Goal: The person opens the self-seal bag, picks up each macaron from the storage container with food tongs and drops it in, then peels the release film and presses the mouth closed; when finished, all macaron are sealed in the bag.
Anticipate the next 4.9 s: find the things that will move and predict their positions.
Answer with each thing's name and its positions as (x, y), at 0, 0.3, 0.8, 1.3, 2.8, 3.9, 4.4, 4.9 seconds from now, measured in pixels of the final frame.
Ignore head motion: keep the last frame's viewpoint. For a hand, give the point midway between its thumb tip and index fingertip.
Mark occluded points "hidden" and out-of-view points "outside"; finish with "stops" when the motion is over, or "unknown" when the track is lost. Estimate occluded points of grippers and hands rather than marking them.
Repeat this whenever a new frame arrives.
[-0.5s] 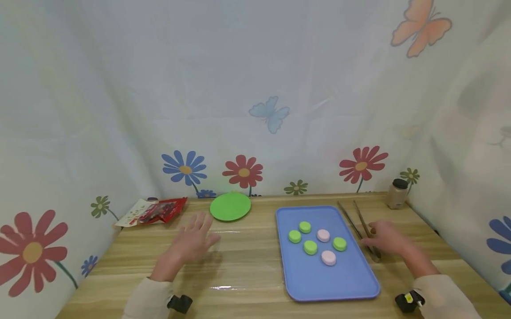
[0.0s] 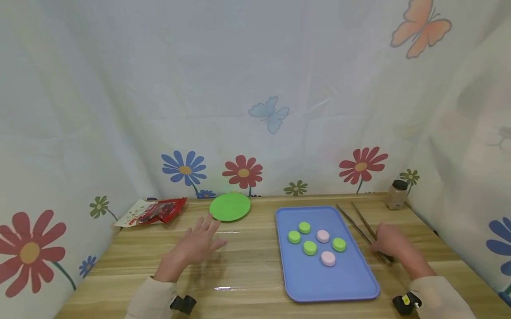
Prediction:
left hand: (220, 227) (229, 229) (257, 246) (261, 249) (266, 249) (268, 253) (266, 248) (264, 242)

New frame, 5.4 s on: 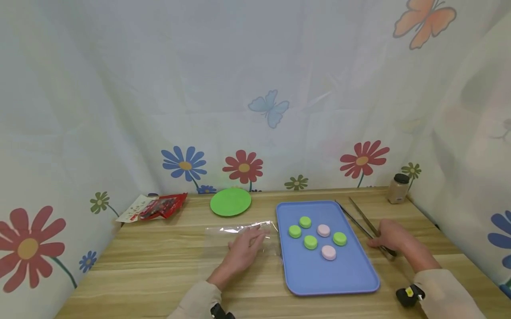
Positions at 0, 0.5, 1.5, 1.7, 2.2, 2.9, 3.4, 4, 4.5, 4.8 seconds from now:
metal food tongs: (366, 226) (367, 227) (368, 226) (367, 226) (369, 224) (370, 213) (364, 229) stops
pink macaron: (323, 229) (323, 229) (323, 229) (323, 229) (323, 229) (323, 229) (323, 229) (324, 221) (323, 218) (323, 222)
right hand: (367, 242) (367, 241) (368, 241) (367, 242) (372, 237) (369, 223) (369, 233) (370, 230) (370, 227) (371, 231)

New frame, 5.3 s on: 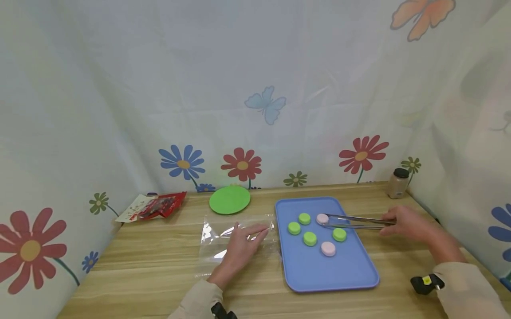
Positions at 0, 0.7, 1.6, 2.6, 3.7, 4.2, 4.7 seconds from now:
metal food tongs: (363, 222) (363, 223) (364, 224) (323, 231) (281, 233) (273, 235) (267, 235)
pink macaron: (323, 219) (323, 219) (322, 218) (281, 231) hidden hidden (227, 238)
right hand: (371, 227) (369, 229) (369, 230) (331, 231) (289, 232) (280, 236) (276, 235)

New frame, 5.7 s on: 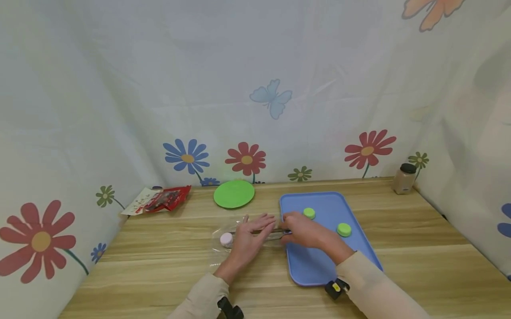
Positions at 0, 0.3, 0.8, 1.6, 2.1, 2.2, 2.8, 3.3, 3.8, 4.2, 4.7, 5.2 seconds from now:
metal food tongs: (267, 234) (267, 235) (266, 234) (265, 235) (282, 229) (289, 231) (299, 242) (340, 211) (348, 216) stops
right hand: (274, 235) (273, 235) (274, 235) (271, 236) (294, 233) (300, 233) (311, 239) (347, 219) (356, 221) stops

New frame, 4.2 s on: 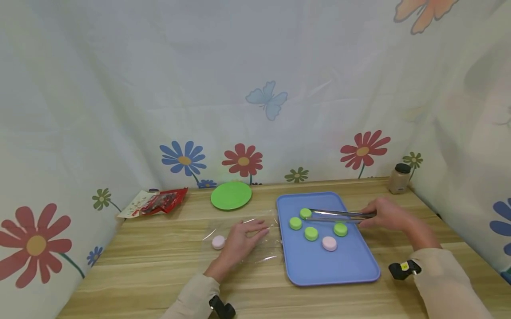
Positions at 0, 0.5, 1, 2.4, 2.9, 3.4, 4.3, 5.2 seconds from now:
metal food tongs: (344, 215) (344, 215) (344, 216) (330, 216) (313, 223) (293, 225) (269, 227) (263, 226)
green macaron: (306, 214) (306, 213) (306, 213) (291, 213) (275, 224) (259, 225) (231, 226) (223, 226)
right hand: (350, 220) (350, 219) (350, 221) (339, 219) (322, 224) (302, 228) (277, 231) (268, 231)

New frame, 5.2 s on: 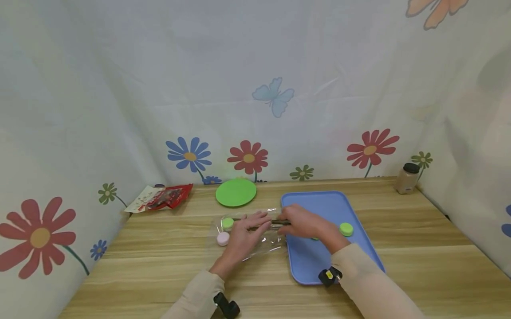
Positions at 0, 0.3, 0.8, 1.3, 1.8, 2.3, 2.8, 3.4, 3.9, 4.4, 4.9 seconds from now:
metal food tongs: (267, 224) (267, 224) (266, 222) (266, 222) (286, 223) (346, 218) (387, 227) (392, 230) (364, 222) (315, 226) (286, 231)
green macaron: (346, 229) (346, 229) (346, 229) (346, 229) (346, 229) (346, 229) (346, 229) (346, 229) (319, 221) (276, 230) hidden
right hand: (272, 229) (272, 229) (269, 226) (270, 227) (297, 228) (355, 225) (399, 231) (400, 232) (372, 224) (326, 225) (298, 231)

